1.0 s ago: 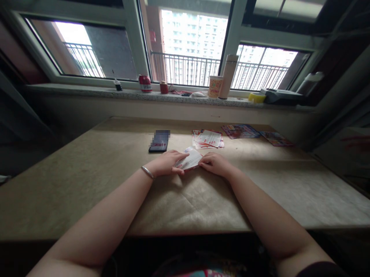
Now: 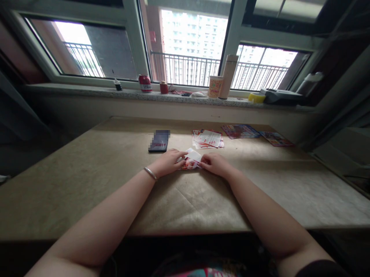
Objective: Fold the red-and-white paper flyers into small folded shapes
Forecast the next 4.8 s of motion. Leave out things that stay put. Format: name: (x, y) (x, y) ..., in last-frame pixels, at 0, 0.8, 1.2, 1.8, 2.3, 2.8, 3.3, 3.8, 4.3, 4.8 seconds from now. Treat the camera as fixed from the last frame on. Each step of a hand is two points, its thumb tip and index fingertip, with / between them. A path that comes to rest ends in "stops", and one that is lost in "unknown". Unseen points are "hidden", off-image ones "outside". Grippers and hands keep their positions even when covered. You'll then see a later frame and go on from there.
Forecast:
left hand: (186, 162)/(189, 155) (189, 163)/(193, 155) (188, 166)/(193, 162) (190, 165)/(190, 158) (188, 161)/(189, 155) (185, 168)/(187, 158) (174, 161)/(182, 151) (180, 154)/(179, 150) (184, 157)/(183, 150) (186, 157)/(185, 158)
right hand: (199, 165)/(203, 166) (201, 161)/(204, 163) (201, 160)/(203, 162) (198, 166)/(195, 163) (199, 162)/(196, 159) (198, 163)/(196, 160) (198, 164)/(193, 158) (198, 164)/(193, 158) (198, 164)/(193, 159) (200, 158)/(199, 151)

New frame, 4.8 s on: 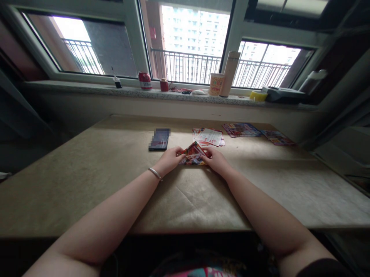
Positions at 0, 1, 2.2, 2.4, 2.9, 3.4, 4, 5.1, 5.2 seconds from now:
left hand: (186, 155)/(185, 156) (188, 153)/(185, 157) (188, 152)/(190, 154) (188, 152)/(190, 154) (188, 152)/(190, 154) (189, 152)/(190, 154) (188, 153)/(190, 156) (191, 164)/(194, 156) (190, 166)/(193, 155)
right hand: (201, 157)/(199, 150) (199, 156)/(196, 151) (199, 156)/(194, 153) (199, 156)/(194, 152) (199, 155)/(194, 153) (198, 153)/(194, 151) (195, 151)/(193, 149) (193, 148)/(194, 151) (193, 148)/(193, 150)

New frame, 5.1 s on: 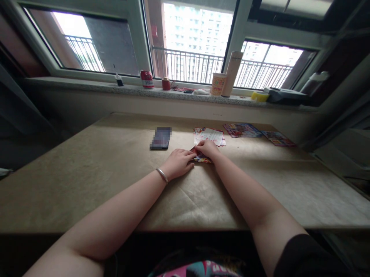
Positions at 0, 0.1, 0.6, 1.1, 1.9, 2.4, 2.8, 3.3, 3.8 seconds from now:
left hand: (194, 164)/(197, 156) (194, 165)/(197, 155) (194, 168)/(197, 160) (194, 170)/(198, 163) stops
right hand: (196, 148)/(196, 151) (196, 148)/(196, 150) (196, 148)/(197, 150) (197, 148)/(198, 150) (198, 149)/(199, 148) (204, 164)/(199, 164) (204, 164)/(199, 166) (205, 162)/(199, 163) (210, 162)/(205, 163)

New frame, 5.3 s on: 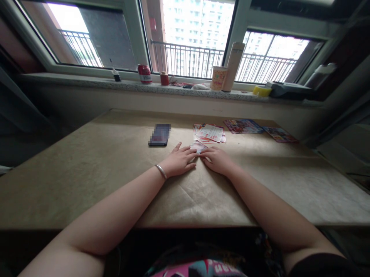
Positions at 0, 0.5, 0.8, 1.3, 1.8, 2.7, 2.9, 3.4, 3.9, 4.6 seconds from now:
left hand: (196, 166)/(200, 156) (193, 160)/(194, 158) (190, 161)/(192, 158) (183, 157)/(184, 160) (176, 160)/(176, 161) (193, 160)/(194, 157) (192, 159)/(192, 157) (191, 154)/(187, 156) (194, 154)/(192, 154) (191, 150)/(188, 153)
right hand: (203, 159)/(198, 157) (204, 158)/(199, 158) (204, 157)/(199, 158) (205, 158)/(199, 158) (206, 158)/(200, 159) (202, 159)/(199, 157) (202, 158)/(199, 158) (202, 157)/(201, 158) (197, 154)/(196, 155) (204, 153)/(203, 154)

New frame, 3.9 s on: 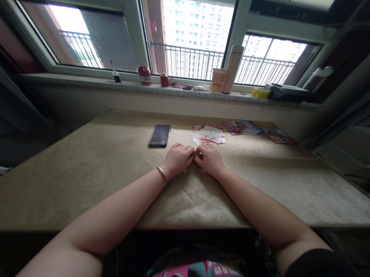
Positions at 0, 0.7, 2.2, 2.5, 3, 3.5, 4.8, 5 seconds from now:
red-and-white paper flyer: (195, 151) (195, 152) (197, 151) (196, 154) (196, 155) (197, 153) (207, 149) (204, 152)
left hand: (194, 155)/(192, 155) (191, 151)/(188, 154) (189, 153)/(188, 154) (190, 156)/(190, 157) (194, 158)/(192, 158) (191, 154)/(189, 155) (181, 148)/(180, 149) (183, 149)/(182, 150)
right hand: (197, 156)/(196, 156) (203, 155)/(202, 156) (205, 153)/(205, 152) (199, 156)/(200, 158) (197, 158)/(197, 158) (205, 155)/(204, 156) (220, 151)/(219, 152) (216, 155)/(213, 155)

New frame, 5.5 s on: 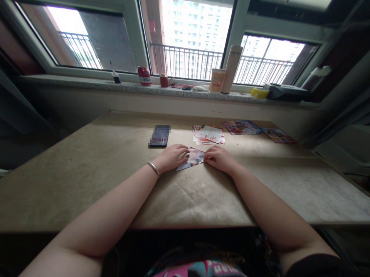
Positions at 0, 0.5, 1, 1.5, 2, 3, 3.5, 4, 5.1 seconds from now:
red-and-white paper flyer: (194, 158) (193, 161) (194, 161) (196, 161) (196, 159) (200, 151) (200, 151) (198, 154) (199, 156)
left hand: (188, 159)/(190, 154) (191, 162)/(190, 149) (191, 159)/(190, 149) (188, 156)/(190, 147) (190, 162)/(196, 149) (187, 161)/(193, 158) (189, 160)/(194, 160) (189, 159)/(190, 157) (187, 163)/(187, 158)
right hand: (205, 160)/(204, 162) (205, 158)/(204, 160) (206, 155)/(205, 152) (200, 161)/(201, 149) (193, 167)/(198, 153) (210, 151)/(208, 146) (213, 154)/(205, 149) (204, 164)/(199, 158) (207, 161)/(204, 155)

